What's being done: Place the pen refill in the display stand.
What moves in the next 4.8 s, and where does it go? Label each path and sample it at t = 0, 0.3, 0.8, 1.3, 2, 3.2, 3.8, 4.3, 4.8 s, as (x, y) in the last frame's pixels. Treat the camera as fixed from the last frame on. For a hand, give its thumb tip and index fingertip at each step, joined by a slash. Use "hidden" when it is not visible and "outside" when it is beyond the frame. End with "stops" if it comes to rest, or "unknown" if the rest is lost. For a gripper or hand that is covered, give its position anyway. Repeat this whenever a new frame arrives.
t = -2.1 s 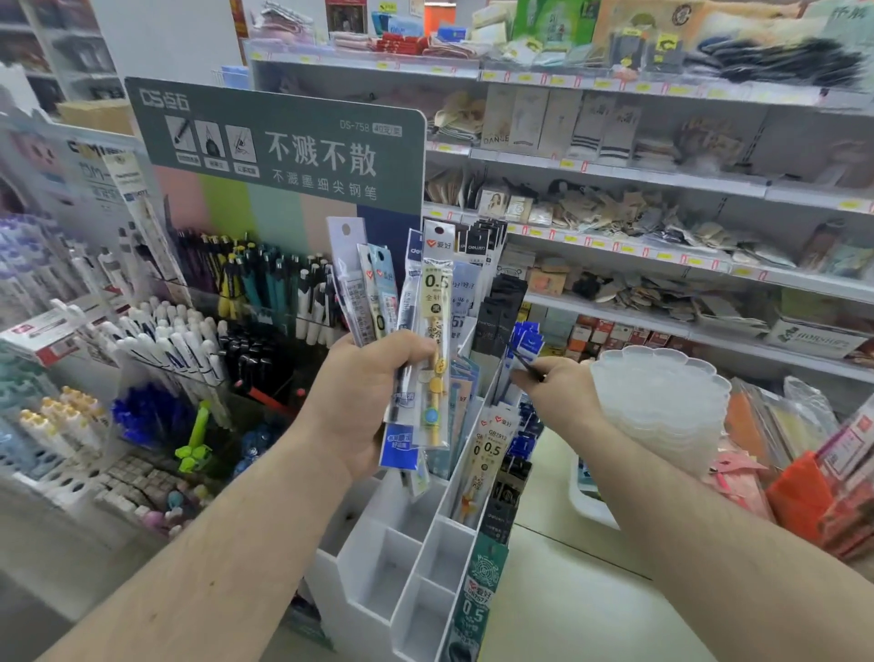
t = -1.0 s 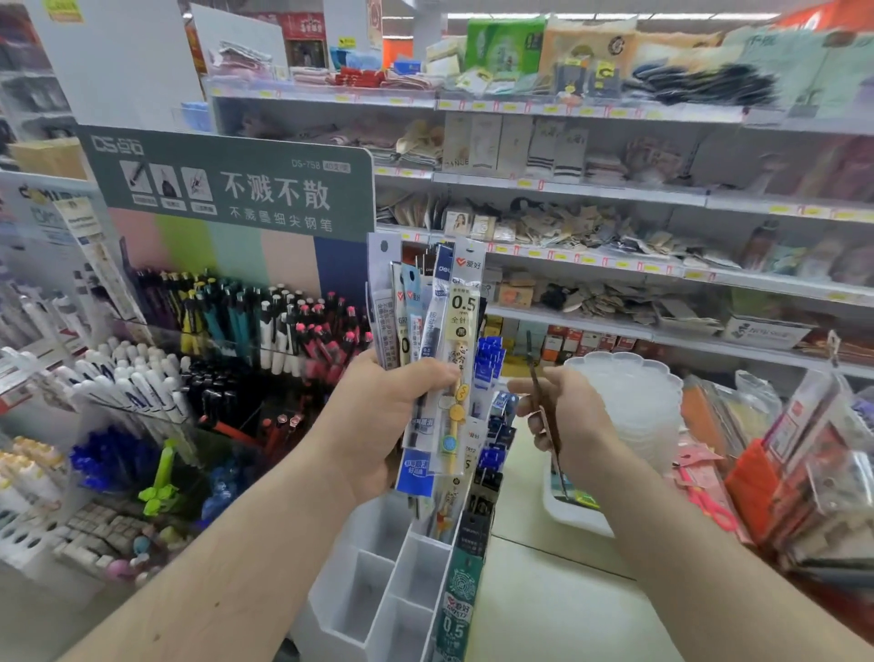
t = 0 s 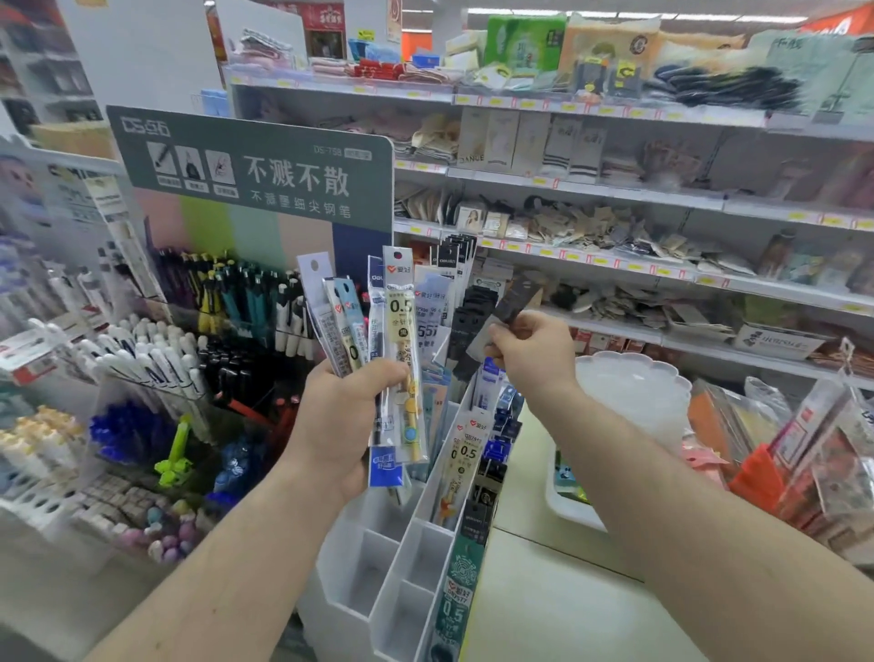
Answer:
dark gray refill pack: (492, 332) (469, 338) hidden hidden hidden hidden hidden hidden hidden
yellow 0.5 refill pack: (404, 355) (412, 353) (494, 365) (463, 464) (450, 479) hidden hidden hidden hidden
navy-topped Deli refill pack: (378, 341) (386, 337) (456, 356) (411, 363) (440, 378) (583, 392) (505, 441) (501, 460) hidden
bright blue Deli refill pack: (384, 430) (386, 432) (433, 441) (400, 451) (413, 473) (470, 450) (477, 474) (471, 468) (494, 471)
light blue 0.5 refill pack: (354, 332) (362, 323) (434, 335) (385, 344) (415, 366) (454, 400) (462, 428) (455, 425) (484, 433)
yellow 0.5 refill pack: (343, 338) (350, 331) (420, 348) (373, 356) (401, 379) (443, 412) (450, 441) (443, 438) (472, 440)
lavender refill pack: (322, 317) (331, 313) (410, 320) (357, 331) (385, 353) (432, 398) (441, 427) (435, 422) (467, 420)
left hand: (401, 374)/(412, 351) (408, 372)/(418, 344) (474, 386)/(470, 348) (426, 391)/(433, 371) (457, 422)/(467, 385) (490, 458)/(489, 433) (509, 477)/(496, 451) (490, 471)/(491, 446) (516, 477)/(515, 457)
right hand: (494, 328)/(489, 329) (453, 373)/(457, 377) (485, 341)/(487, 342) (467, 451)/(467, 465) (424, 367)/(442, 393) (580, 396)/(575, 405) (509, 438)/(500, 445) (508, 464)/(499, 471) (533, 422)/(528, 426)

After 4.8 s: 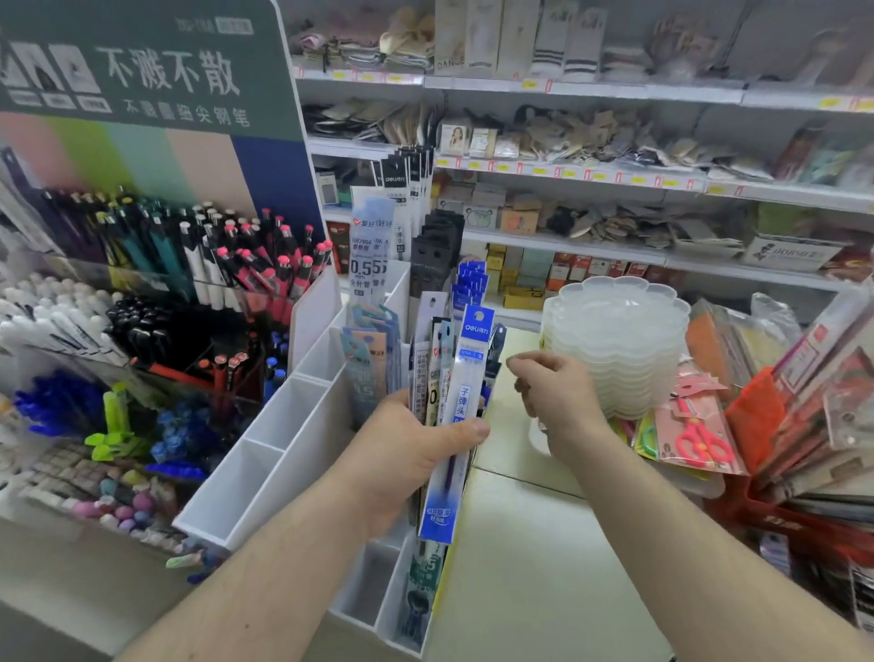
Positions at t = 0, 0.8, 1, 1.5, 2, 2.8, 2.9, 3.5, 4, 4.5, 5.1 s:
bright blue Deli refill pack: (457, 423) (554, 421) (551, 417) (592, 404) (571, 422) (504, 393) (466, 397) (515, 406) (594, 389) (588, 386) (475, 433)
light blue 0.5 refill pack: (445, 382) (475, 450) (485, 461) (558, 448) (548, 468) (491, 439) (475, 444) (498, 447) (566, 441) (565, 430) (491, 478)
yellow 0.5 refill pack: (434, 389) (452, 430) (459, 441) (458, 466) (487, 464) (447, 421) (427, 426) (416, 430) (404, 435) stops
black refill pack: hidden hidden hidden hidden hidden (408, 366) (406, 370) (441, 443) (524, 411) (527, 406) (462, 440)
lavender refill pack: (425, 369) (430, 409) (439, 412) (436, 429) (450, 424) (384, 374) (382, 379) (424, 403) (384, 380) (378, 386) (367, 395)
left hand: (482, 429)/(481, 406) (492, 426)/(509, 401) (498, 435)/(514, 414) (496, 434)/(509, 441) (503, 456)/(523, 433) (415, 409)/(423, 406) (417, 410)/(427, 402) (456, 434)/(474, 429) (406, 401)/(425, 411) (401, 410)/(419, 416) (397, 419)/(414, 427)
right hand: (510, 363)/(506, 366) (497, 404)/(505, 404) (493, 410)/(499, 416) (515, 398)/(541, 385) (509, 408)/(504, 406) (465, 395)/(476, 424) (435, 407)/(450, 439) (451, 404)/(457, 414) (549, 392)/(547, 408) (552, 386)/(548, 404) (467, 458)/(471, 469)

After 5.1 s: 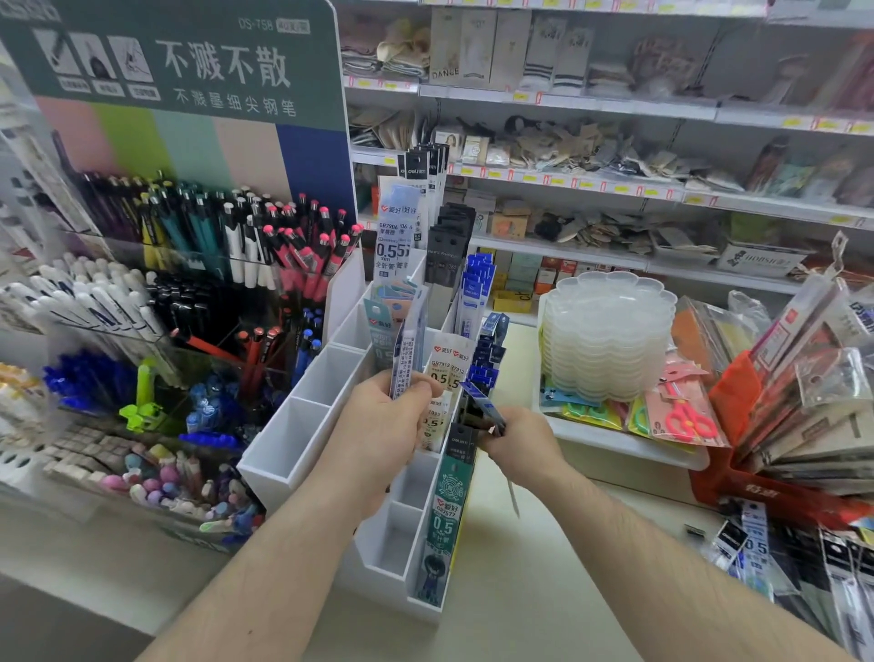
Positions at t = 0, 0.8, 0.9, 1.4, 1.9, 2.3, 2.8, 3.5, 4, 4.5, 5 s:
bright blue Deli refill pack: (485, 410) (591, 380) (597, 378) (585, 376) (537, 450) (474, 507) (576, 400) (581, 408) (555, 386) (506, 288) (477, 306)
light blue 0.5 refill pack: (500, 450) (558, 427) (565, 429) (568, 424) (527, 486) (490, 531) (523, 432) (505, 391) (480, 366) (414, 296) (417, 310)
lavender refill pack: (407, 355) (510, 384) (512, 389) (495, 418) (485, 465) (447, 527) (443, 538) stops
navy-topped Deli refill pack: hidden (470, 405) (474, 408) (474, 399) (400, 447) (409, 437) (448, 437) (457, 411) (440, 387) (375, 319) (375, 335)
left hand: (424, 385)/(441, 390) (517, 390)/(533, 366) (517, 386)/(534, 376) (494, 361)/(531, 410) (418, 363)/(442, 396) (431, 384)/(449, 403) (461, 399)/(480, 391) (500, 419)/(502, 401) (474, 378)/(485, 366) (411, 309)/(422, 304) (421, 322)/(416, 327)
right hand: (477, 434)/(481, 442) (527, 368)/(531, 367) (537, 368)/(535, 366) (516, 366)/(525, 381) (490, 456)/(514, 481) (455, 521)/(479, 546) (514, 415)/(509, 405) (580, 360)/(547, 382) (553, 362)/(558, 365) (501, 280)/(499, 294) (471, 300)/(473, 315)

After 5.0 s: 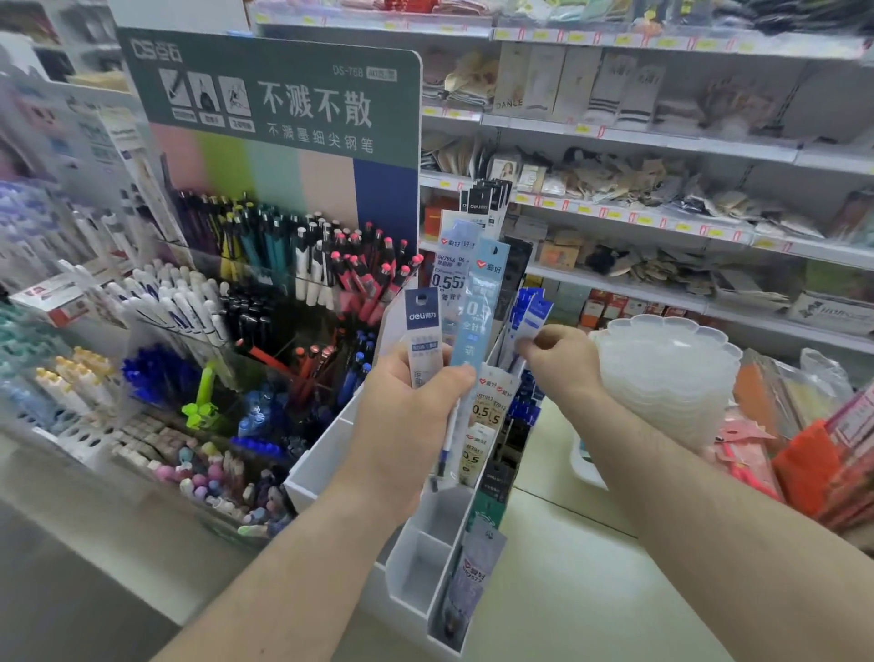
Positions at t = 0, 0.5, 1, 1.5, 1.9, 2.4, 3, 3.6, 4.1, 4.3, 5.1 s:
light blue 0.5 refill pack: (470, 348) (512, 377) (596, 373) (578, 332) (552, 210) (488, 336) (452, 392) (439, 391) (427, 390) stops
navy-topped Deli refill pack: (426, 369) (459, 396) (456, 426) (392, 390) (380, 380) (367, 384) (366, 383) (501, 386) (641, 366) (603, 359) (575, 368)
left hand: (473, 361)/(468, 365) (509, 397)/(504, 398) (486, 405)/(493, 411) (392, 359)/(413, 363) (379, 347)/(396, 339) (363, 350)/(383, 338) (363, 354)/(381, 341) (505, 390)/(519, 376) (525, 431)/(537, 412) (527, 441)/(541, 425) (537, 465)/(547, 445)
right hand: (519, 335)/(519, 350) (564, 309)/(540, 346) (610, 344)/(601, 358) (573, 323)/(566, 333) (557, 186)/(547, 204) (485, 332)/(486, 345) (436, 403)/(440, 418) (493, 369)/(505, 407) (668, 348)/(651, 376) (623, 345)/(608, 359) (593, 350)/(592, 371)

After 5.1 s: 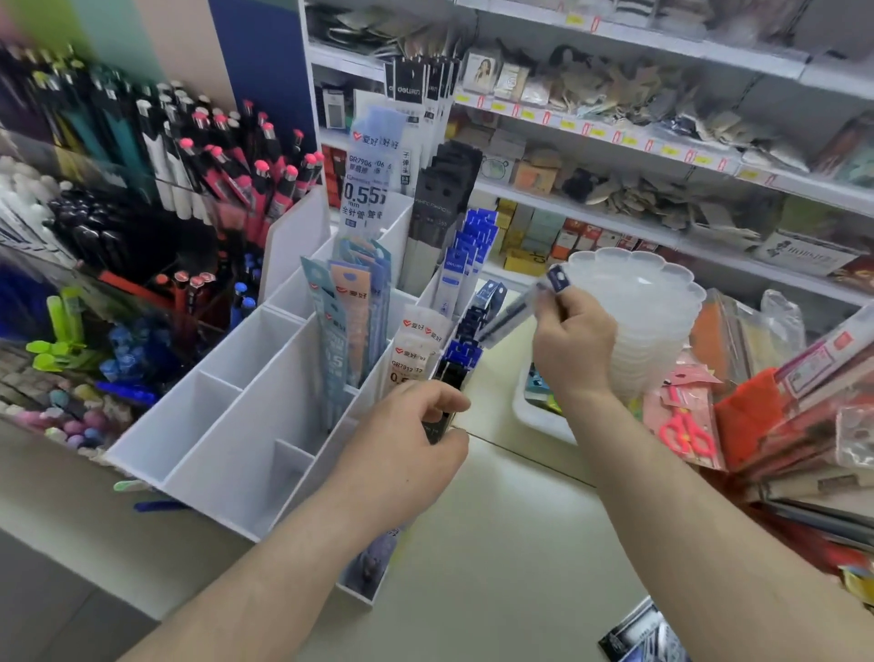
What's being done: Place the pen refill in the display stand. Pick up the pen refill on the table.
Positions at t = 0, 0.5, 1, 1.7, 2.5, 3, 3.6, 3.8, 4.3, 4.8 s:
navy-topped Deli refill pack: (522, 308) (478, 367) hidden hidden hidden hidden hidden hidden hidden hidden
pile of refill packs: (649, 639) (649, 639) (649, 639) outside outside (584, 610) (565, 589) (579, 592) (621, 605) (687, 634)
bunch of blue and black refill packs: hidden hidden hidden hidden hidden hidden hidden hidden (518, 534) (520, 501)
left hand: (462, 421)/(474, 400) (462, 442)/(476, 422) (529, 474)/(539, 450) outside/(719, 602) outside/(723, 598) (578, 581)/(556, 544) (545, 609)/(502, 491) (569, 611)/(500, 490) (520, 580)/(517, 480) (515, 549)/(525, 449)
right hand: (544, 289)/(540, 313) (483, 362)/(482, 379) (538, 406)/(529, 404) outside (770, 644)/outside (585, 570)/(666, 561) (606, 593)/(681, 536) (636, 601)/(694, 549) (531, 610)/(562, 528) (553, 607)/(549, 567)

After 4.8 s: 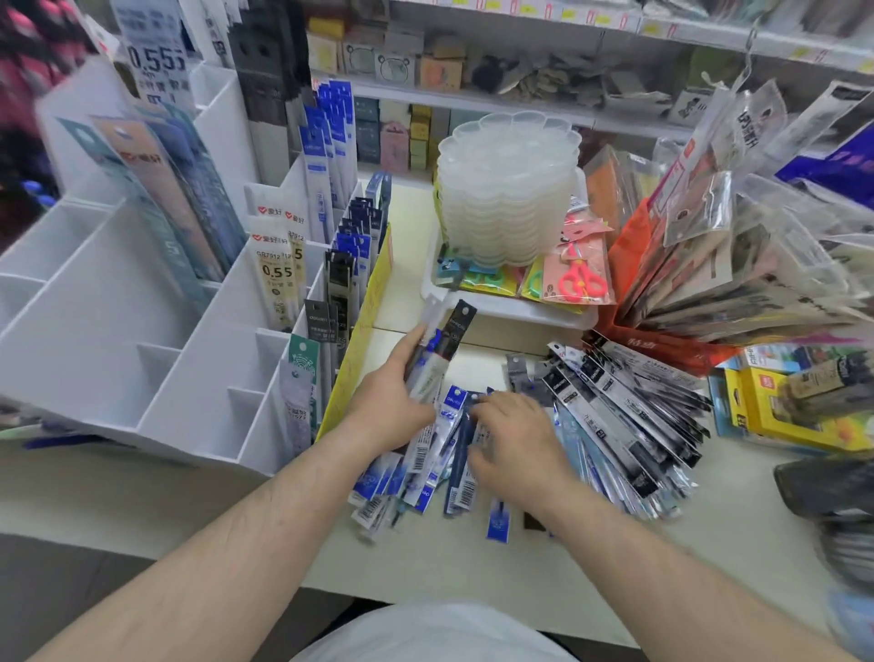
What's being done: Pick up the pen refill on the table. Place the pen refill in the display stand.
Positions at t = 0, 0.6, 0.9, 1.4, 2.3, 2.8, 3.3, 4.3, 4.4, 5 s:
pile of refill packs: (580, 437) (598, 432) stops
bunch of blue and black refill packs: (430, 369) (430, 346) (486, 349) (462, 375) (392, 333) (408, 363) (417, 385) (381, 333) (368, 334) (369, 347)
small bunch of clear refill packs: (382, 498) (382, 498) (382, 498) (382, 498) (410, 471) (484, 444) (468, 506) stops
left hand: (432, 410)/(428, 322) (436, 388)/(424, 307) (482, 391)/(474, 299) (484, 415)/(433, 309) (416, 342)/(401, 333) (436, 381)/(426, 365) (454, 404)/(438, 393) (418, 357)/(411, 321) (421, 362)/(410, 333) (407, 390)/(419, 332)
right hand: (476, 451)/(472, 422) (480, 411)/(481, 359) (450, 412)/(461, 349) (454, 379)/(483, 326) (397, 487)/(410, 478) (474, 436)/(450, 390) (459, 457)/(427, 423) (377, 437)/(390, 415) (371, 439)/(365, 418) (349, 358)/(387, 335)

